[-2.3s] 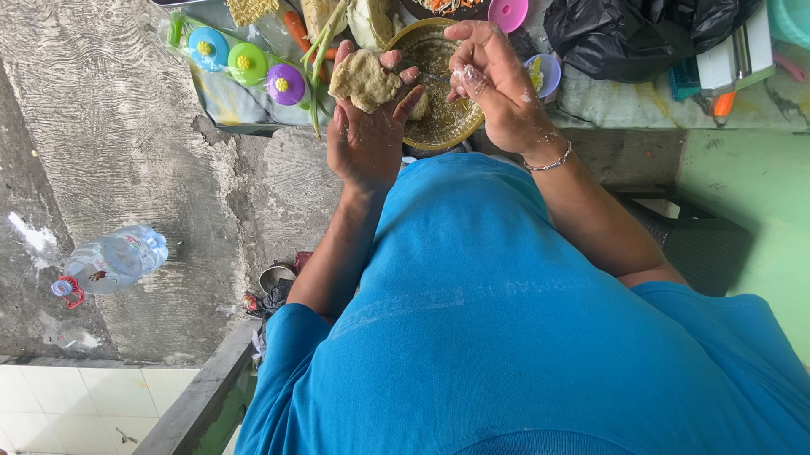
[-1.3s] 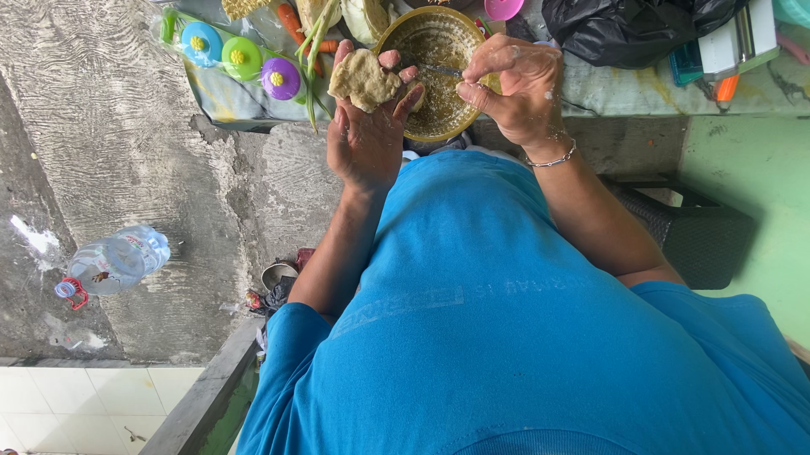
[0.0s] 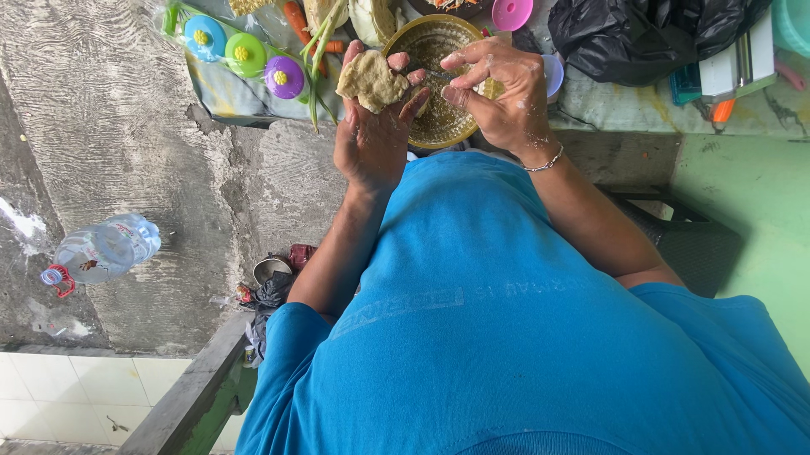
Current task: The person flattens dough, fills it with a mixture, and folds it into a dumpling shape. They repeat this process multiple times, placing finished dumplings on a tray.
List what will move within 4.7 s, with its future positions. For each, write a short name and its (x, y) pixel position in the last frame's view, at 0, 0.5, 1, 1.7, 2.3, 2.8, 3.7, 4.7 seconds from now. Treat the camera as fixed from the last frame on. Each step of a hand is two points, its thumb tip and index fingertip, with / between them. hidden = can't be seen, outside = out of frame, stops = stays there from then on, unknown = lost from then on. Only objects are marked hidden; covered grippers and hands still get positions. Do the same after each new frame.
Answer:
flattened piece of pale dough: (372, 80) (383, 81) stops
left hand: (346, 113)/(352, 43) (373, 90)/(382, 46) (371, 94)/(387, 47) (373, 97)/(384, 50) stops
right hand: (443, 91)/(459, 88) (446, 74)/(427, 84) (456, 72)/(445, 88) (456, 75)/(449, 44) (458, 81)/(465, 31) (448, 106)/(466, 35) (450, 94)/(463, 37) (473, 82)/(472, 24)

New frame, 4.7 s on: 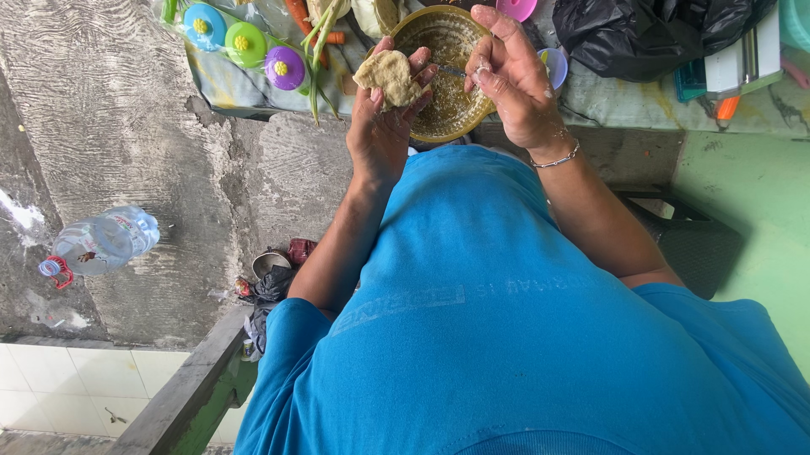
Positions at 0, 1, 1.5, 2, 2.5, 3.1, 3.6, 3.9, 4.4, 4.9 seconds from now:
right hand: (479, 76)/(479, 16) (463, 81)/(477, 23) (459, 88)/(468, 41) (467, 73)/(466, 47) (474, 62)/(460, 44) (470, 71)/(462, 32) (473, 71)/(474, 29) (485, 58)/(469, 21) (463, 75)/(470, 32) (473, 71)/(477, 35)

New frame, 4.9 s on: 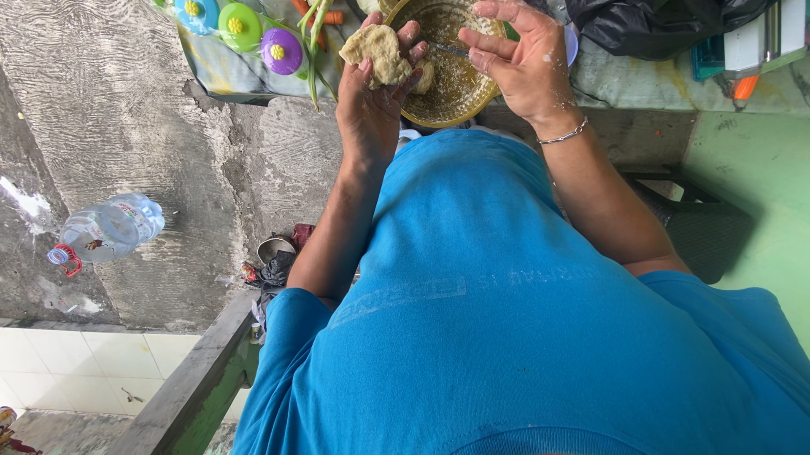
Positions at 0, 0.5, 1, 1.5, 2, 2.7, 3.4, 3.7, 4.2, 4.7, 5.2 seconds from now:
flattened piece of pale dough: (376, 53) (375, 55) (379, 59) (424, 72) (442, 68) (455, 55) (492, 56) (504, 46) (507, 45) (488, 63) (468, 94)
left hand: (362, 64)/(373, 16) (361, 67)/(372, 19) (363, 68)/(374, 22) (414, 71)/(436, 44) (443, 79)/(439, 49) (459, 72)/(449, 36) (477, 52)/(476, 41) (483, 60)/(483, 54) (470, 63)/outside (453, 63)/(440, 24) (461, 98)/(463, 86)
right hand: (475, 52)/(478, 12) (482, 50)/(480, 13) (491, 32)/(486, 20) (459, 80)/(457, 50) (450, 83)/(458, 68) (462, 81)/(463, 63) (481, 71)/(482, 42) (503, 48)/(499, 52) (533, 35)/(526, 16) (503, 45)/(504, 22) (482, 89)/(472, 70)

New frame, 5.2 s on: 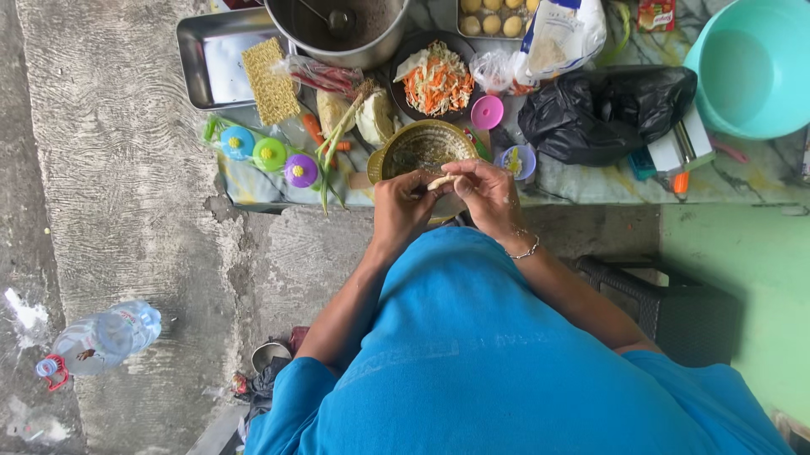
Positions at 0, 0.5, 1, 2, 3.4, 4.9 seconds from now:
flattened piece of pale dough: (444, 186) (443, 202) (440, 196) (438, 181) (430, 183) (432, 187)
left hand: (439, 189)/(439, 180) (442, 207)/(442, 201) (442, 198)/(438, 199) (434, 190)/(435, 192) (427, 195)/(424, 200) (425, 196)/(428, 188)
right hand: (454, 181)/(445, 169) (455, 185)/(452, 184) (449, 201)/(448, 193) (438, 181)/(447, 186) (429, 193)/(423, 193) (436, 185)/(434, 178)

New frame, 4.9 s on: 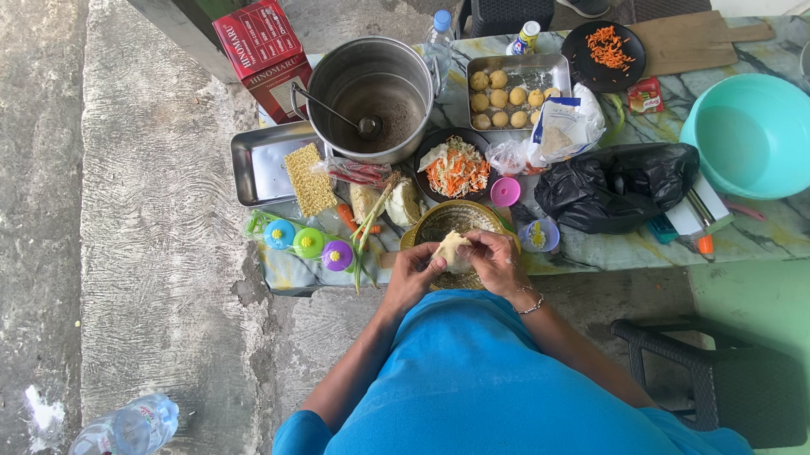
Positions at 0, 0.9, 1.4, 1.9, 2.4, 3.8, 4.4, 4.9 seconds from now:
flattened piece of pale dough: (453, 250) (448, 256) (460, 266) (463, 278) (463, 289) (496, 246) (495, 247) (494, 253)
left hand: (447, 258)/(449, 252) (448, 259)/(436, 270) (456, 264)/(450, 276) (469, 284)/(468, 278) (465, 279)/(460, 279) (493, 251)/(492, 235) (486, 250)/(493, 252) (482, 244)/(488, 242)
right hand: (456, 248)/(454, 243) (450, 260)/(446, 254) (469, 272)/(468, 267) (475, 286)/(478, 284) (472, 293)/(470, 279) (499, 246)/(498, 244) (503, 236)/(500, 231) (515, 242)/(502, 237)

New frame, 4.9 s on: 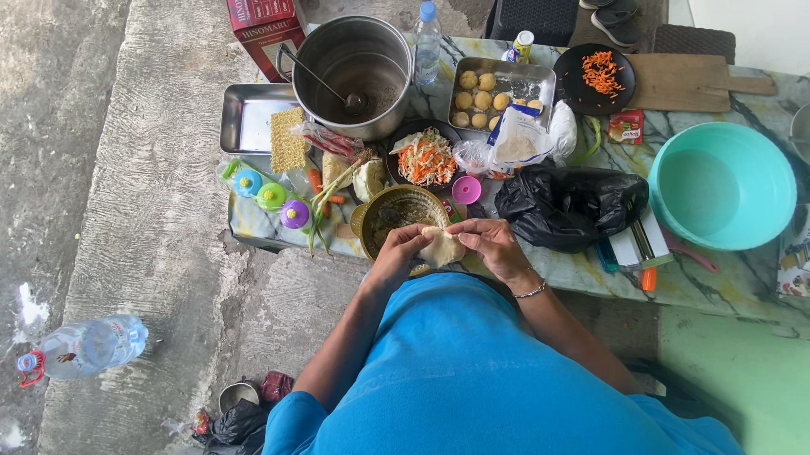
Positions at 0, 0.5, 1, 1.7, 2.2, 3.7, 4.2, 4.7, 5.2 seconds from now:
flattened piece of pale dough: (440, 246) (448, 237) (425, 243) (426, 223) (422, 227) (444, 179) (439, 184) (440, 180) (438, 186)
left hand: (431, 235)/(439, 235) (442, 235)/(437, 239) (424, 225)/(424, 231) (427, 225)/(425, 231) (424, 230)/(425, 227) (438, 189)/(443, 156) (435, 177)/(442, 172) (419, 170)/(413, 125) (435, 170)/(443, 166)
right hand: (461, 238)/(451, 232) (440, 241)/(440, 223) (429, 230)/(432, 231) (433, 229)/(434, 224) (429, 232)/(431, 226) (455, 172)/(458, 171) (449, 176)/(448, 184) (463, 171)/(460, 174) (452, 180)/(451, 166)

